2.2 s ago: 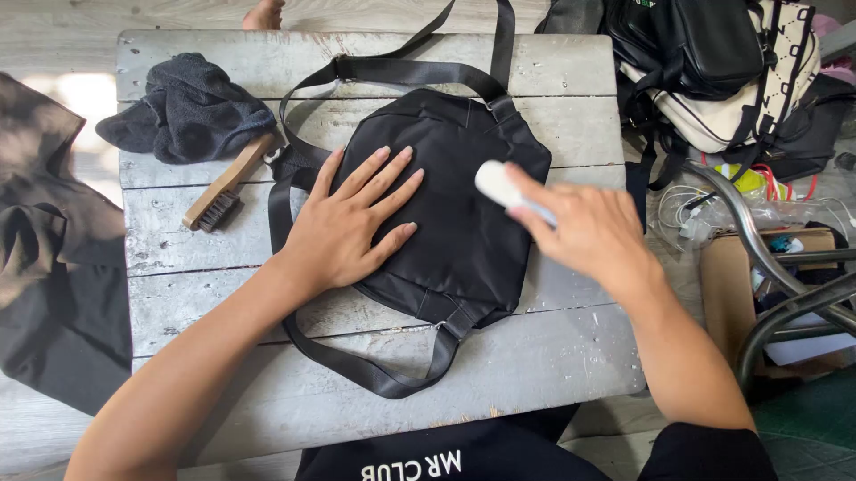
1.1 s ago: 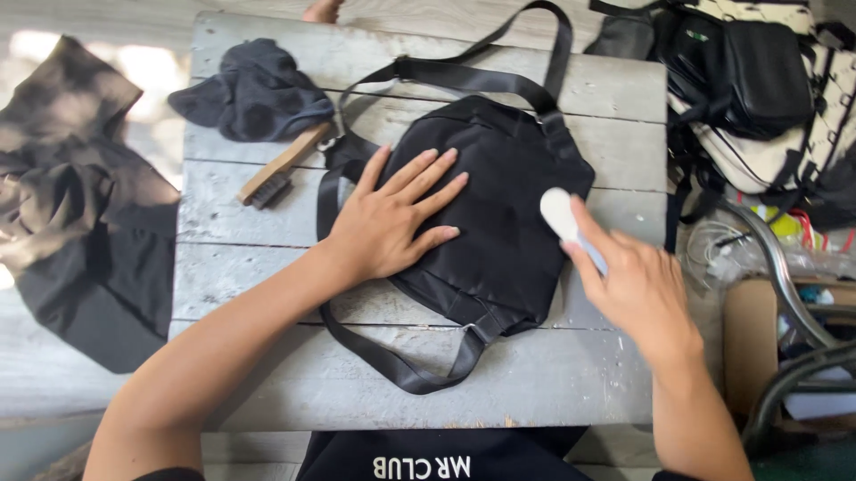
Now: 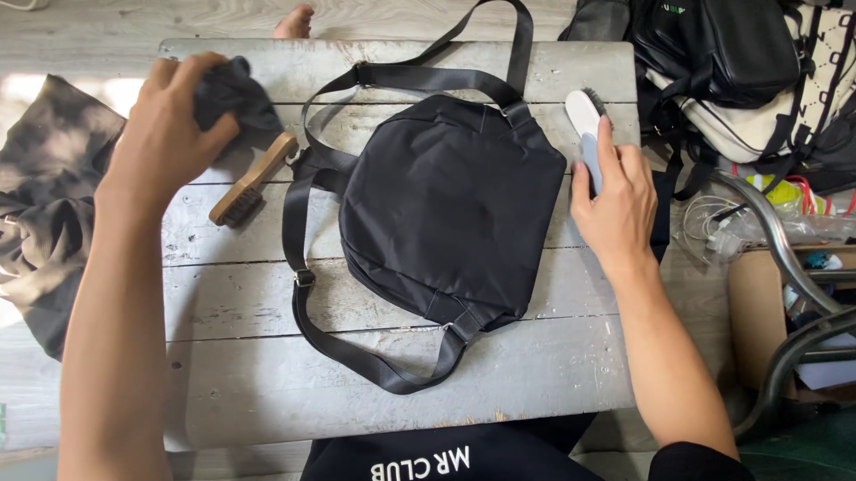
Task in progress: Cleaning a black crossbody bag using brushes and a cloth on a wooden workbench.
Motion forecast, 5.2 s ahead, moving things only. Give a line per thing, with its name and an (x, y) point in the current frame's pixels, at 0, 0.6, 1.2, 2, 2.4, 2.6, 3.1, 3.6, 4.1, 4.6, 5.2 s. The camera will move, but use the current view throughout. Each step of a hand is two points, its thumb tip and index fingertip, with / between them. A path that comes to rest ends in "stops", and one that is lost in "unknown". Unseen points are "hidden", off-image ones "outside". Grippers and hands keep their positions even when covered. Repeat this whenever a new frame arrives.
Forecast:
dark blue-grey cleaning cloth: (230, 102) (490, 214) (487, 155) (416, 191) (400, 230) (432, 121) (457, 154) (459, 222) (493, 267) (447, 145) (383, 218)
left hand: (229, 121)/(222, 60) (474, 233)/(461, 181) (398, 291)/(363, 150) stops
right hand: (579, 164)/(605, 119) (533, 306)/(548, 154) (485, 193)/(480, 157) (440, 219)/(394, 212) (441, 260)/(404, 243) (445, 165)/(427, 145) (472, 205)/(453, 184) (480, 268)/(452, 240) (505, 300)/(485, 286) (455, 179)/(444, 145) (402, 239)/(374, 211)

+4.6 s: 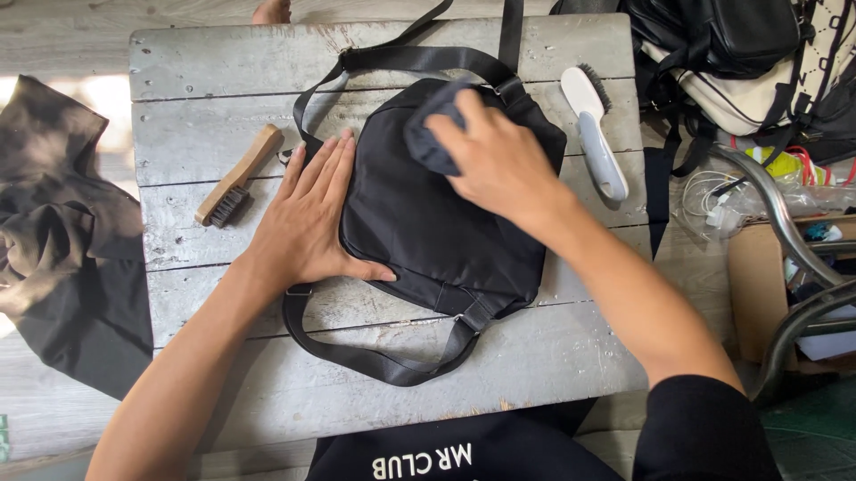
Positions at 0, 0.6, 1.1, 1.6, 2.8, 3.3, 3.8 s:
dark blue-grey cleaning cloth: (439, 130) (375, 209) (525, 264) (370, 205) (419, 161) (402, 178) (446, 245)
right hand: (448, 166)/(436, 130) (396, 231)/(366, 203) (551, 295)/(530, 284) (398, 220)/(356, 212) (441, 209)/(417, 173) (419, 223)/(391, 188) (465, 278)/(432, 252)

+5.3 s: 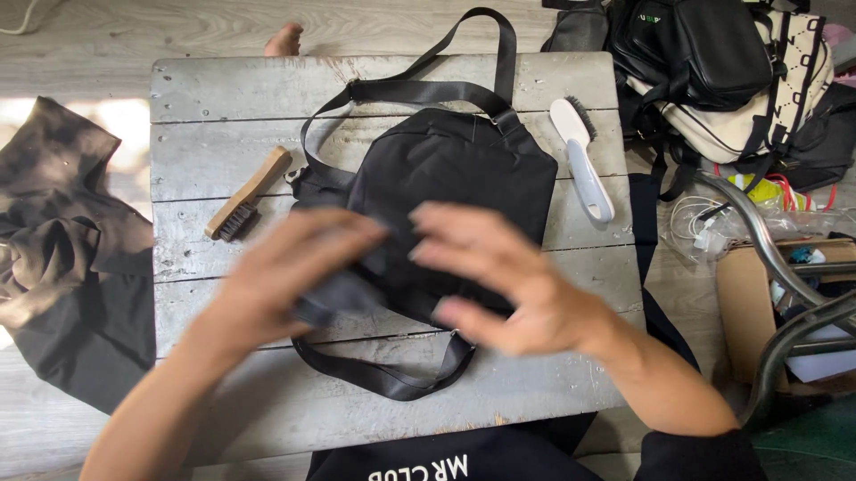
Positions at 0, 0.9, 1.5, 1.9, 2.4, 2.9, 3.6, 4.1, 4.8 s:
wooden brush: (249, 194) (249, 194) (238, 195) (428, 281) (495, 198) (463, 250) (481, 294) (490, 295) (471, 306)
dark blue-grey cleaning cloth: (337, 294) (219, 131) stops
black crossbody bag: (452, 214) (452, 214) (452, 214) (452, 214) (448, 212) (431, 204) stops
left hand: (357, 290)/(374, 234) (271, 165)/(192, 96) (231, 217)/(204, 207) (413, 290)/(410, 263) (463, 368)/(481, 292) (430, 344)/(433, 262) (448, 333)/(438, 228) stops
right hand: (442, 308)/(426, 252) (577, 178)/(591, 146) (578, 177)/(595, 147) (431, 308)/(437, 252) (497, 211)/(502, 204) (477, 256)/(462, 240) (493, 308)/(464, 282) (507, 310)/(478, 285) (484, 309)/(458, 301)

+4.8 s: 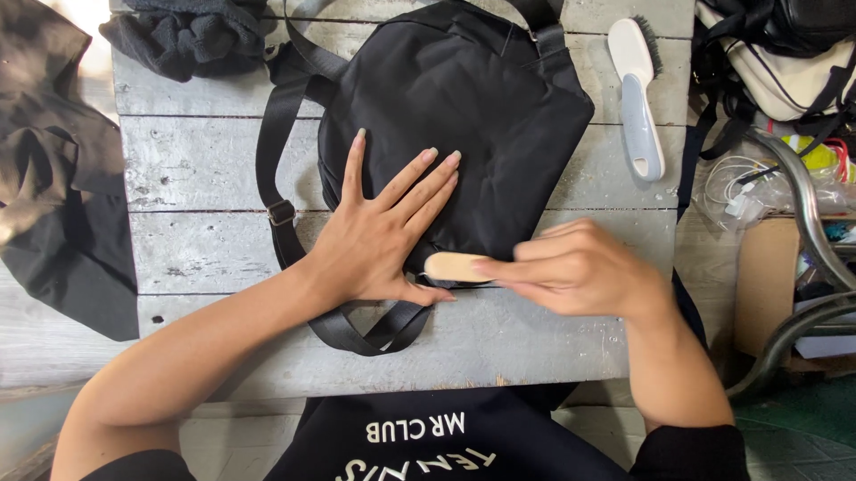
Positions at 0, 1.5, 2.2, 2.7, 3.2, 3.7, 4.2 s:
wooden brush: (487, 270) (510, 259) (488, 256) (500, 264) (508, 263) (422, 211) (410, 139)
left hand: (459, 302)/(457, 174) (455, 302)/(459, 176) (453, 299)/(458, 173) (456, 303)/(457, 173) (457, 315)/(456, 175) (414, 217)/(413, 184) (253, 41)/outside
right hand: (501, 274)/(473, 265) (521, 277)/(486, 254) (493, 274)/(464, 243) (516, 279)/(487, 252) (522, 276)/(490, 251) (453, 243)/(452, 196) (479, 201)/(501, 130)

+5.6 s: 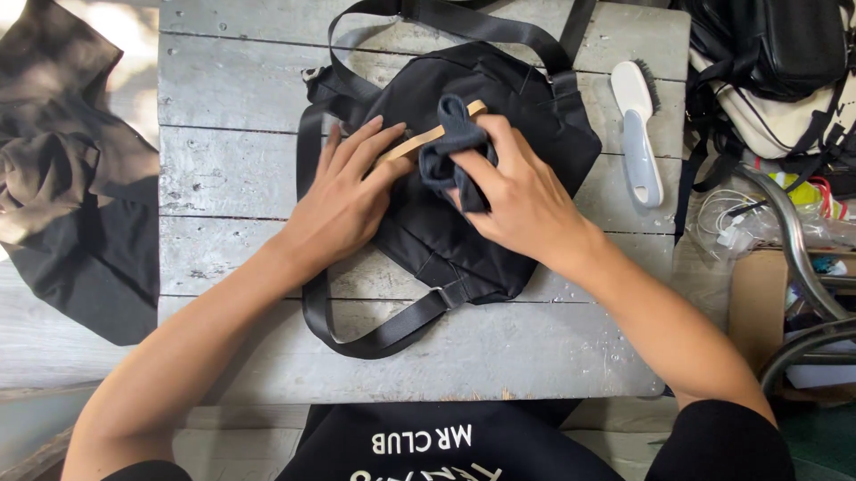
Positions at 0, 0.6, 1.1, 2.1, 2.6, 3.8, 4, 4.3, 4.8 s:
dark blue-grey cleaning cloth: (455, 154) (445, 255) (460, 261) (437, 252) (438, 271) (486, 255) (550, 186) (438, 256) (232, 88)
left hand: (378, 187)/(411, 163) (415, 191)/(408, 170) (420, 189)/(409, 173) (418, 191)/(407, 172) (419, 195)/(408, 176) (423, 195)/(412, 176) (427, 202)/(423, 173) (431, 279)/(460, 258) (262, 109)/(216, 64)
right hand: (453, 191)/(453, 154) (482, 287)/(452, 261) (510, 286)/(458, 260) (478, 295)/(440, 256) (484, 293)/(454, 272) (518, 264)/(493, 253) (566, 214)/(544, 182) (448, 344)/(433, 248) (581, 140)/(588, 108)

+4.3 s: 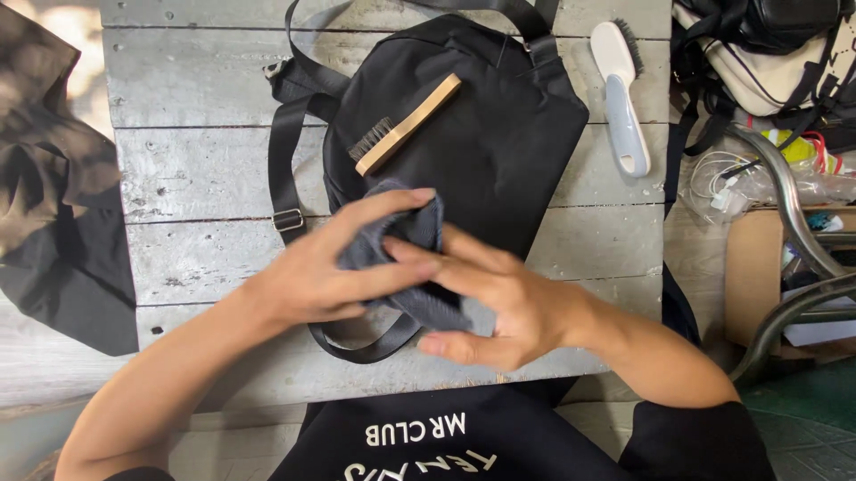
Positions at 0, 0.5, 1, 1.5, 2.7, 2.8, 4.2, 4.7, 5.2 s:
wooden brush: (405, 126) (405, 126) (405, 126) (431, 146) (516, 248) (509, 219) (467, 200) (469, 260) (502, 257)
dark blue-grey cleaning cloth: (405, 254) (176, 86) (179, 114) stops
left hand: (404, 276)/(431, 253) (214, 107)/(157, 61) (248, 89)/(213, 56) (413, 161)/(412, 139) (389, 146)/(409, 122) (390, 147)/(410, 122) (388, 150)/(411, 123) (388, 148)/(411, 121) (397, 156)/(412, 120)
right hand: (424, 344)/(400, 245) (555, 117)/(559, 82) (557, 117)/(561, 85) (522, 146)/(527, 114) (541, 258)/(507, 234) (527, 234)/(500, 205) (482, 214)/(461, 184) (482, 273)/(453, 251) (518, 272)/(486, 249)

